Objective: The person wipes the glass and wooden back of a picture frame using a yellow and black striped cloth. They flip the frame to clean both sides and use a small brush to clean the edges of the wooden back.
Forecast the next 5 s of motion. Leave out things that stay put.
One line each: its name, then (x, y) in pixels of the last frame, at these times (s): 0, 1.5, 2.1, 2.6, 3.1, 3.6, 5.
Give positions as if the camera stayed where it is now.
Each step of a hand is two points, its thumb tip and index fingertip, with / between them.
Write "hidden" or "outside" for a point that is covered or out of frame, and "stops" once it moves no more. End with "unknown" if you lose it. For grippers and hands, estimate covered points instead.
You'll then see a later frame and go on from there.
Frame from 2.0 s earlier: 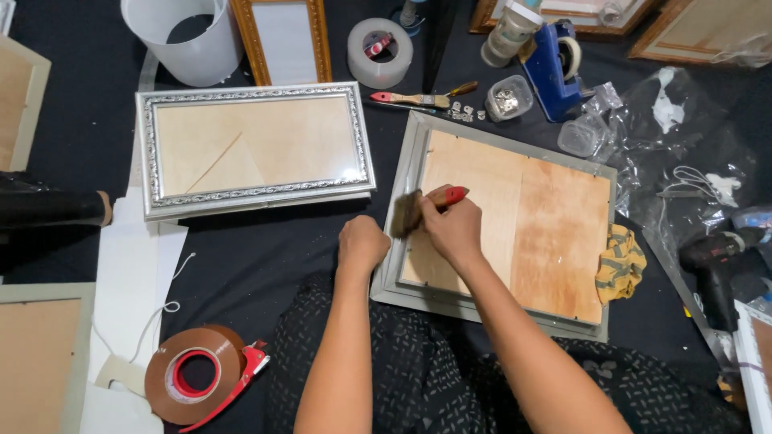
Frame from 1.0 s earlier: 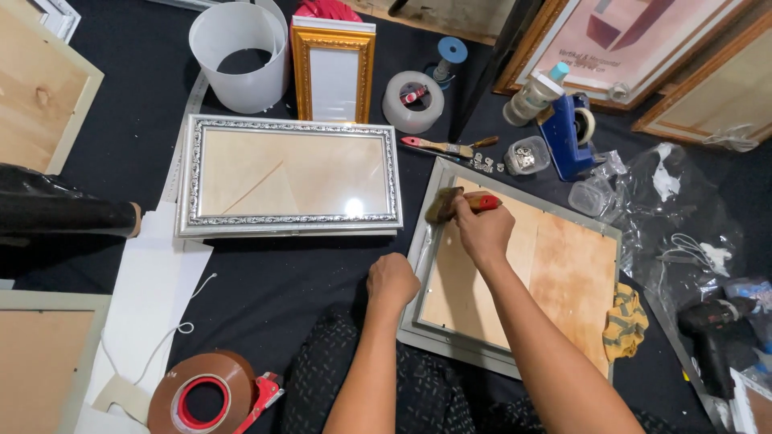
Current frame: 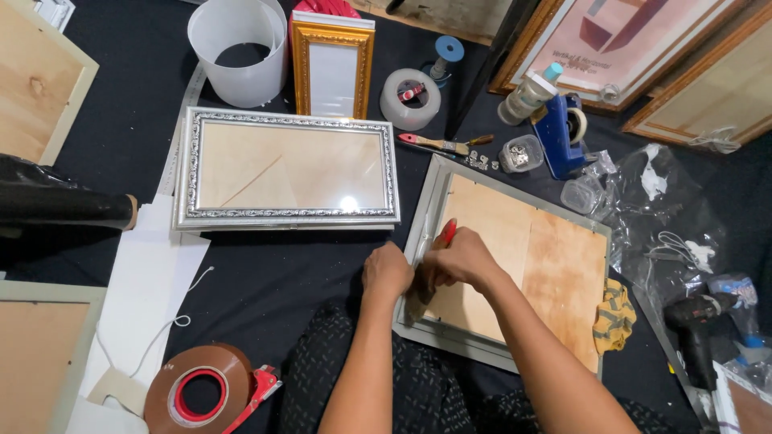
wide paintbrush with red-tipped wooden handle: (432, 268) (468, 199) (442, 362) (578, 370) (603, 312) (697, 327) (679, 251)
yellow and black striped cloth: (614, 316) (614, 316) (614, 316) (614, 316) (614, 316) (662, 318) (672, 318)
left hand: (397, 264)/(395, 263) (390, 251)/(392, 257) (388, 262)/(382, 254) (422, 276)/(401, 261) (422, 267)/(393, 254) (438, 260)/(395, 246) (429, 248)/(383, 244)
right hand: (428, 252)/(433, 261) (471, 189)/(468, 199) (447, 366)/(436, 354) (578, 374)/(572, 365) (601, 310)/(595, 293) (689, 324)/(711, 317) (689, 246)/(671, 252)

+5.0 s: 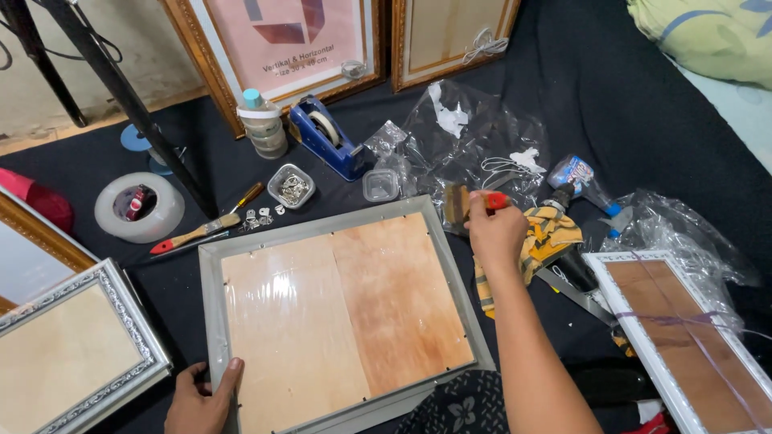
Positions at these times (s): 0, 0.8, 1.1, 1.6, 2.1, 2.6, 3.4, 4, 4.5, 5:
wide paintbrush with red-tipped wooden handle: (472, 203) (426, 201) (367, 211) (137, 253) (127, 296) (137, 366) outside outside (431, 428) (457, 379)
left hand: (236, 354)/(203, 371) (239, 353)/(215, 377) (241, 352)/(218, 383) (251, 358)/(216, 368) (235, 373)/(216, 377) (232, 387)/(233, 387) (221, 397)/(227, 390) (230, 405)/(224, 392) (253, 411)/(203, 397) (261, 392)/(205, 380)
right hand: (473, 196)/(470, 205) (446, 203)/(444, 196) (380, 199)/(389, 206) (183, 231)/(200, 242) (189, 247)/(204, 269) (203, 302)/(215, 318) (216, 390)/(228, 409) outside (453, 375)/(452, 364) (471, 334)/(468, 334)

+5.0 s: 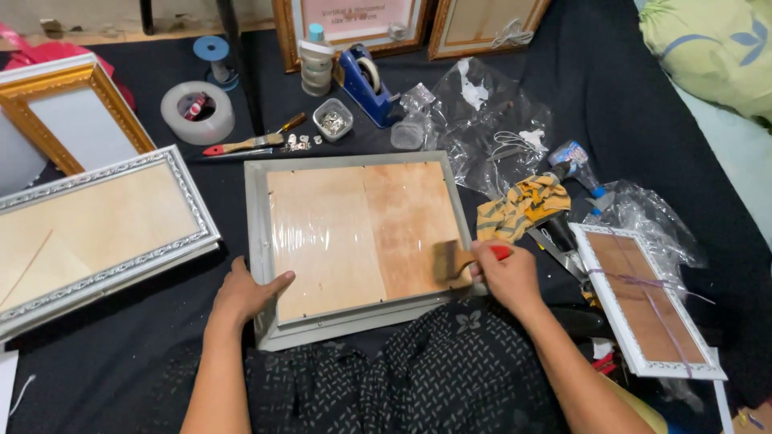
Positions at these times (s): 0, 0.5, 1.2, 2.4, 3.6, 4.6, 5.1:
wide paintbrush with red-tipped wooden handle: (467, 259) (530, 261) (519, 276) stops
yellow and black striped cloth: (522, 209) (522, 209) (520, 210) (374, 255) (354, 235) (379, 193) (379, 239)
left hand: (295, 270)/(241, 263) (290, 264)/(239, 253) (276, 239)/(235, 252) (338, 256)/(342, 257) (302, 284)/(302, 270) (444, 196)/(434, 161) (457, 284)/(438, 247)
right hand: (474, 249)/(471, 252) (524, 266)/(523, 258) (500, 245)/(490, 239) (409, 223)/(393, 218) (447, 251)/(436, 251) (450, 193)/(448, 195) (417, 198)/(419, 192)

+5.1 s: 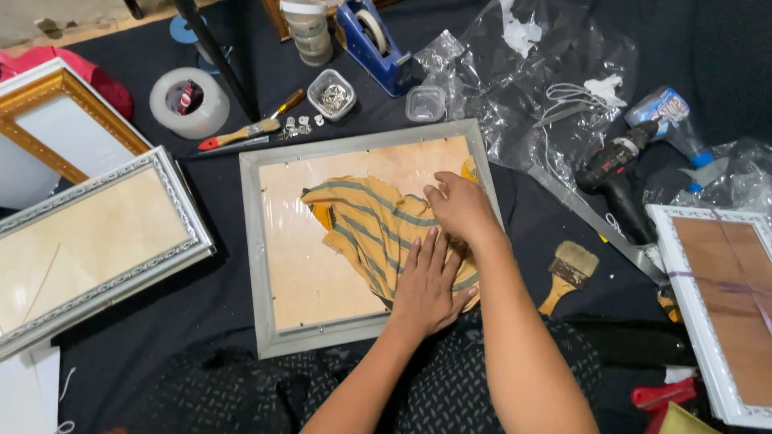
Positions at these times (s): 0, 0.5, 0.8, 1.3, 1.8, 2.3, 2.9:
yellow and black striped cloth: (386, 239) (385, 224) (372, 189) (375, 266) (347, 204) (346, 244) (317, 224)
left hand: (480, 293)/(460, 246) (443, 229)/(431, 192) (429, 180)/(411, 145) (411, 324)/(396, 276) (378, 200)/(343, 171) (369, 289)/(346, 247) (347, 203)/(312, 173)
right hand: (428, 191)/(437, 180) (434, 168)/(446, 170) (430, 162)/(437, 167) (415, 186)/(416, 189) (410, 187)/(415, 179) (408, 203)/(415, 189) (410, 209)/(422, 188)

